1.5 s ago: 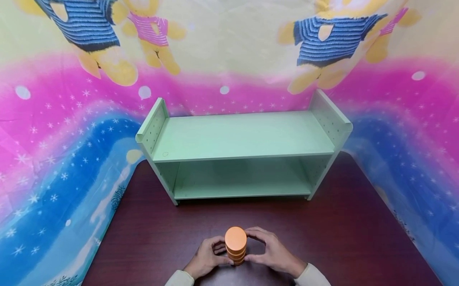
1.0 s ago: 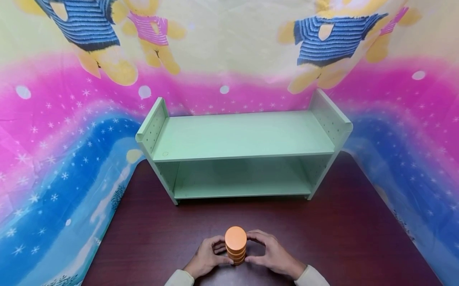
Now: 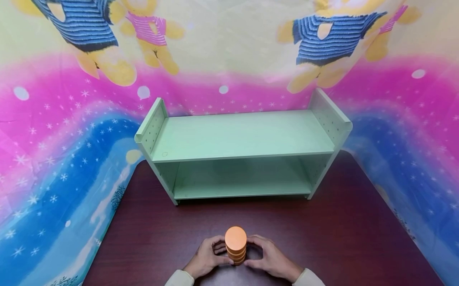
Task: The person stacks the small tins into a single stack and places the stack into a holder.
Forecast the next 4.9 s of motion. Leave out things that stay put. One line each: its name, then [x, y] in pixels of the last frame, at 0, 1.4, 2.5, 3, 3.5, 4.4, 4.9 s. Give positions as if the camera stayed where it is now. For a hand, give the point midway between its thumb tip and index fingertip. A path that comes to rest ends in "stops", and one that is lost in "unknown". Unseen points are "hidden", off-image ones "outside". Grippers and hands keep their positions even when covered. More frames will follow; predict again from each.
stack of orange tins: [236, 246] [236, 246] [236, 245] [238, 242] [240, 238] [241, 229] [243, 224]
left hand: [236, 254] [237, 254] [238, 254] [239, 252] [241, 249] [242, 240] [243, 237]
right hand: [243, 253] [241, 254] [240, 255] [241, 252] [243, 248] [244, 241] [245, 235]

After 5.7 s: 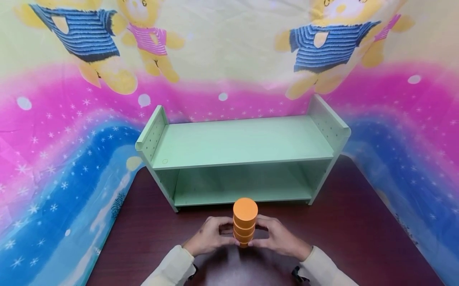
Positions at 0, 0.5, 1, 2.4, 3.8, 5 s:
stack of orange tins: [245, 222] [246, 217] [247, 211] [248, 198] [247, 177] [248, 157]
left hand: [244, 236] [245, 231] [246, 225] [247, 213] [246, 196] [247, 178]
right hand: [247, 234] [249, 231] [250, 225] [251, 213] [251, 194] [253, 178]

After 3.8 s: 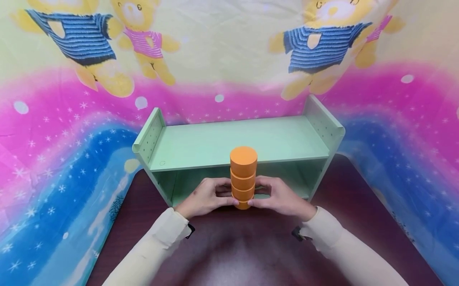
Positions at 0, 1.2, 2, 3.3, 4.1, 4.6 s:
stack of orange tins: [243, 177] [244, 158] [243, 143] [239, 129] stops
left hand: [242, 196] [244, 178] [243, 164] [240, 149] [238, 145] [238, 145]
right hand: [247, 194] [249, 179] [248, 165] [245, 149] [243, 146] [243, 146]

